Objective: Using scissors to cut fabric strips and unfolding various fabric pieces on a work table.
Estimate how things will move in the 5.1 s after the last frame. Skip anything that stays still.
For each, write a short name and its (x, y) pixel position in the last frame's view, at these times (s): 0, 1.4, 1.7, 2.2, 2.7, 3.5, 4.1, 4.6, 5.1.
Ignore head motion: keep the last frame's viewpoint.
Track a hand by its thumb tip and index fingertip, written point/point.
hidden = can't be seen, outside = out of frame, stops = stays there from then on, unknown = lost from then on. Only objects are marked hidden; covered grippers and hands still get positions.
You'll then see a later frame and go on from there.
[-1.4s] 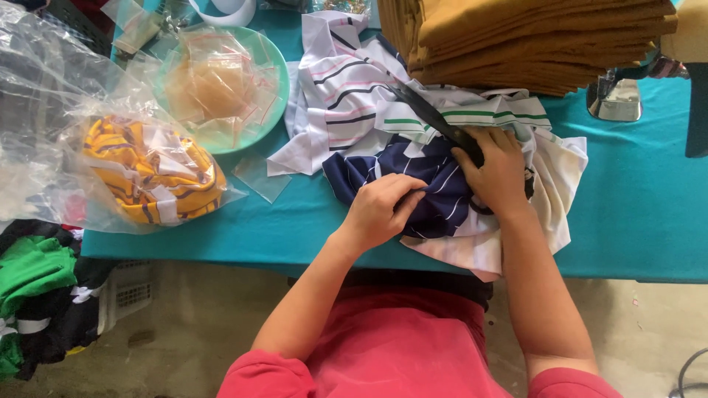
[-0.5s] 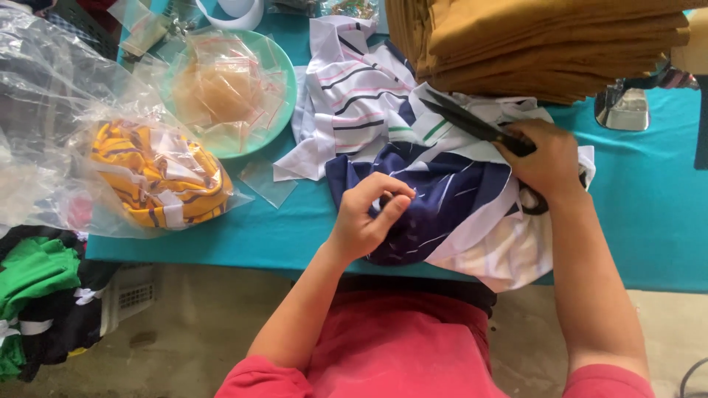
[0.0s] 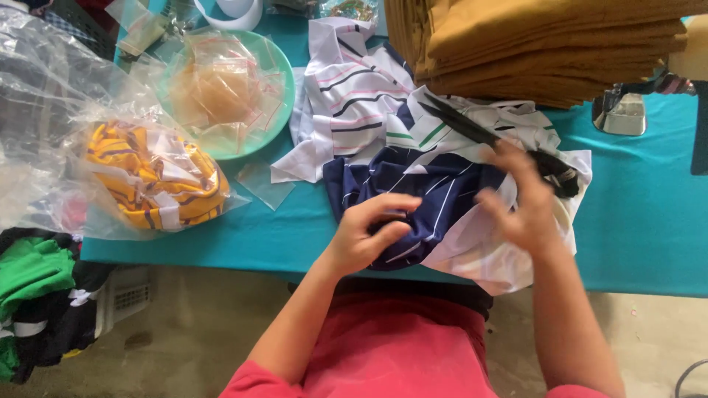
navy fabric with thin white stripes: (420, 205) (446, 192) (442, 193) (437, 200) (429, 200) (421, 196) (424, 178) stops
white fabric strip with green stripes: (431, 135) (431, 135) (431, 135) (431, 135) (431, 135) (351, 87) (421, 160) (410, 217) (407, 218)
left hand: (411, 225)/(418, 206) (404, 161)/(386, 172) (390, 153)/(402, 146) (440, 199)/(428, 204) (409, 152)/(411, 140) (256, 75)/(253, 76) (408, 190)/(420, 186) (372, 191)/(382, 169) (362, 205)/(376, 195)
right hand: (478, 194)/(493, 154) (547, 183)/(526, 193) (531, 184)/(513, 195) (445, 198)/(456, 192) (480, 187)/(484, 195) (472, 190)/(476, 190) (475, 207)/(466, 157) (412, 199)/(406, 192) (449, 218)/(469, 176)

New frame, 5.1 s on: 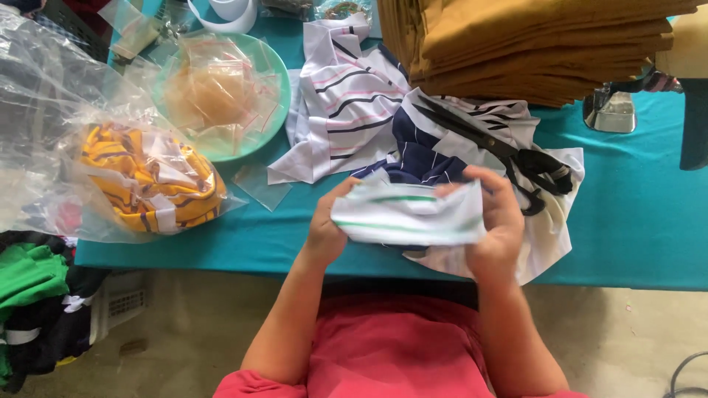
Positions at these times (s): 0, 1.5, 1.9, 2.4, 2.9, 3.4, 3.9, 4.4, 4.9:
white fabric strip with green stripes: (407, 213) (434, 205) (417, 209) (360, 165) (357, 156) hidden hidden hidden hidden
left hand: (361, 203)/(375, 193) (425, 208)/(435, 177) (413, 207)/(417, 184) (360, 181)/(378, 162) (344, 129)/(353, 126) (347, 133)/(358, 125) (350, 137)/(358, 126) (369, 143)/(371, 128) (486, 258)/(508, 170)
right hand: (448, 214)/(467, 172) (429, 203)/(418, 184) (424, 219)/(409, 202) (375, 187)/(356, 159) (394, 171)/(369, 161) (359, 100)/(344, 74) (485, 176)/(494, 119) (522, 169)/(525, 134) (474, 212)/(449, 212)

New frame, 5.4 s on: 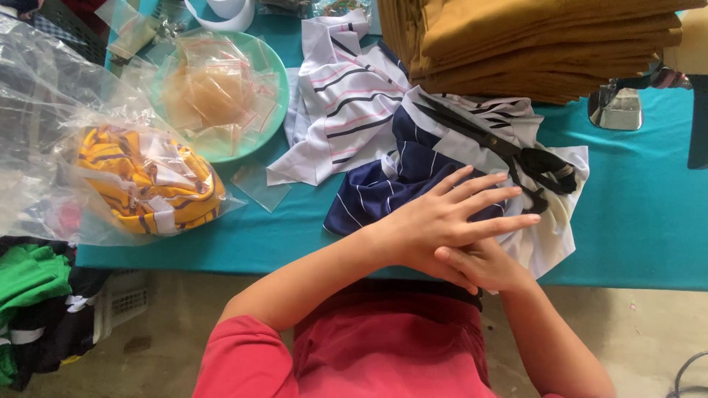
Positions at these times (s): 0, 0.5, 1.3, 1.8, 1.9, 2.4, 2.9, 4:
black tailor's scissors: (501, 147) (501, 147) (488, 139) (565, 166) (576, 178) (543, 220) (546, 220) (494, 128)
navy fabric with thin white stripes: (400, 184) (400, 184) (422, 205) (424, 184) (404, 173) (358, 154) stops
yellow striped fabric with white reverse: (542, 238) (542, 238) (542, 238) (542, 238) (542, 238) (542, 238) (534, 210) (446, 215)
left hand: (489, 285)/(529, 226) (450, 210)/(453, 170) (425, 174)/(424, 168) (391, 144)/(395, 148) (353, 131)/(353, 119) (460, 182)/(451, 174) (505, 242)/(508, 235) (418, 294)/(412, 292)
right hand: (440, 247)/(425, 220) (527, 165)/(523, 109) (471, 146)/(478, 123) (547, 176)/(559, 153) (561, 188)/(577, 161) (515, 219)/(538, 213) (518, 215)/(541, 203) (438, 115)/(444, 92)

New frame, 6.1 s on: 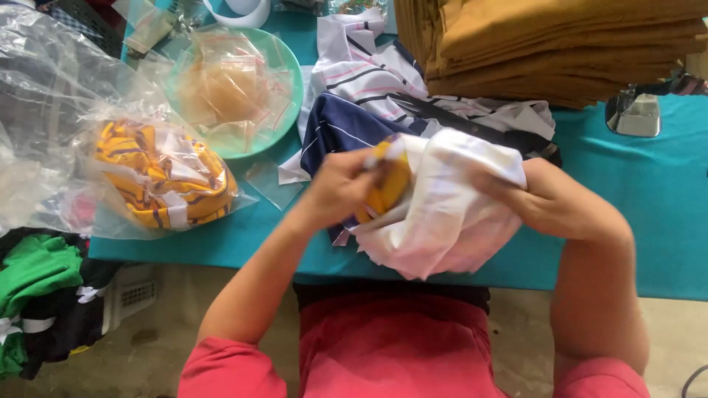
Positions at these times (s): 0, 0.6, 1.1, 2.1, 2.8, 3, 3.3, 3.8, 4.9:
yellow striped fabric with white reverse: (440, 205) (427, 154) (428, 161) (437, 177) (426, 182) (431, 190) (430, 191) (439, 202) (479, 182)
left hand: (383, 173)/(389, 176) (330, 120)/(314, 71) (377, 142)/(381, 135) (402, 164)/(393, 116) (393, 185)/(397, 172) (392, 169)/(384, 178) (382, 143)/(370, 173) (417, 198)/(407, 190) (352, 141)/(371, 152)
right hand: (482, 184)/(473, 186) (571, 102)/(580, 73) (493, 132)/(511, 111) (407, 224)/(393, 210) (469, 203)/(459, 202) (492, 208)/(485, 200) (432, 257)/(478, 180) (512, 202)/(503, 192) (698, 146)/(677, 144)

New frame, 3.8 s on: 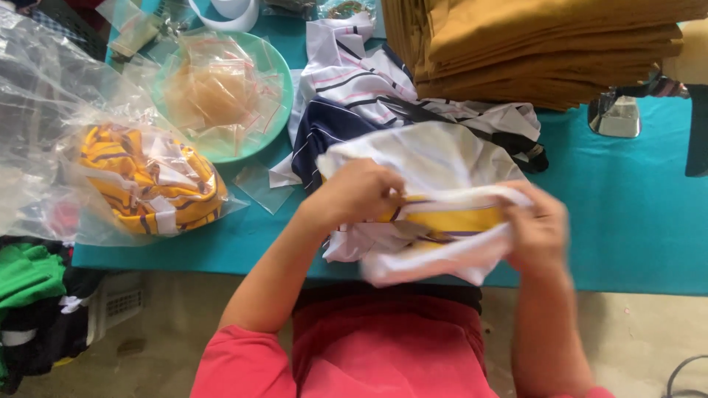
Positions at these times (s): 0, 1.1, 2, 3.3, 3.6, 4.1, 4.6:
yellow striped fabric with white reverse: (431, 205) (471, 185) (405, 191) (406, 184) (393, 178) (400, 198) (362, 104)
left hand: (410, 201)/(401, 193) (346, 145)/(364, 156) (437, 206)/(438, 156) (344, 192)/(345, 192) (360, 198)/(324, 171) (306, 219)/(323, 210) (281, 115)/(259, 82)
right hand: (503, 203)/(494, 193) (677, 147)/(657, 145) (473, 201)/(477, 170) (491, 182)/(511, 158) (431, 222)/(422, 194) (519, 186)/(509, 187) (504, 101)/(528, 56)

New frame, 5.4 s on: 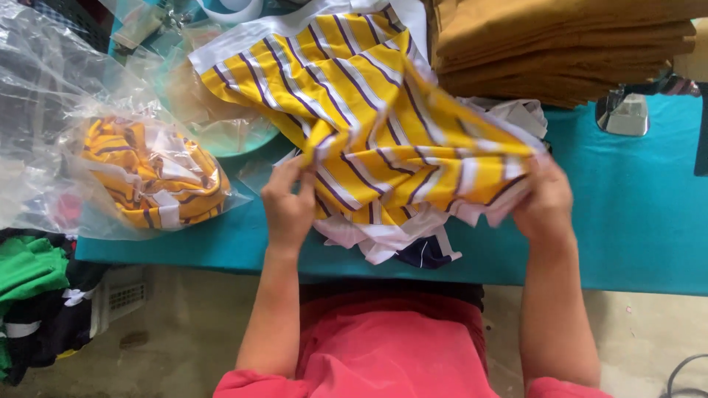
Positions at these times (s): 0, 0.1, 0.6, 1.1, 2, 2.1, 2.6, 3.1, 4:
yellow striped fabric with white reverse: (376, 127) (382, 129) (372, 136) (379, 155) (376, 154) (379, 160) (364, 155) (359, 30) (337, 104)
left hand: (311, 168)/(318, 161) (296, 161)/(308, 154) (325, 203)/(300, 168) (339, 243)/(320, 216) (306, 239)/(296, 220) (329, 255)/(291, 212) (281, 214)/(287, 175) (243, 95)/(245, 65) (269, 137)/(232, 121)
right hand: (526, 166)/(505, 155) (549, 149)/(518, 134) (510, 140)/(508, 146) (516, 158)/(496, 137) (480, 165)/(464, 173) (485, 167)/(470, 169) (457, 191)/(458, 168) outside (452, 104)/(500, 45)

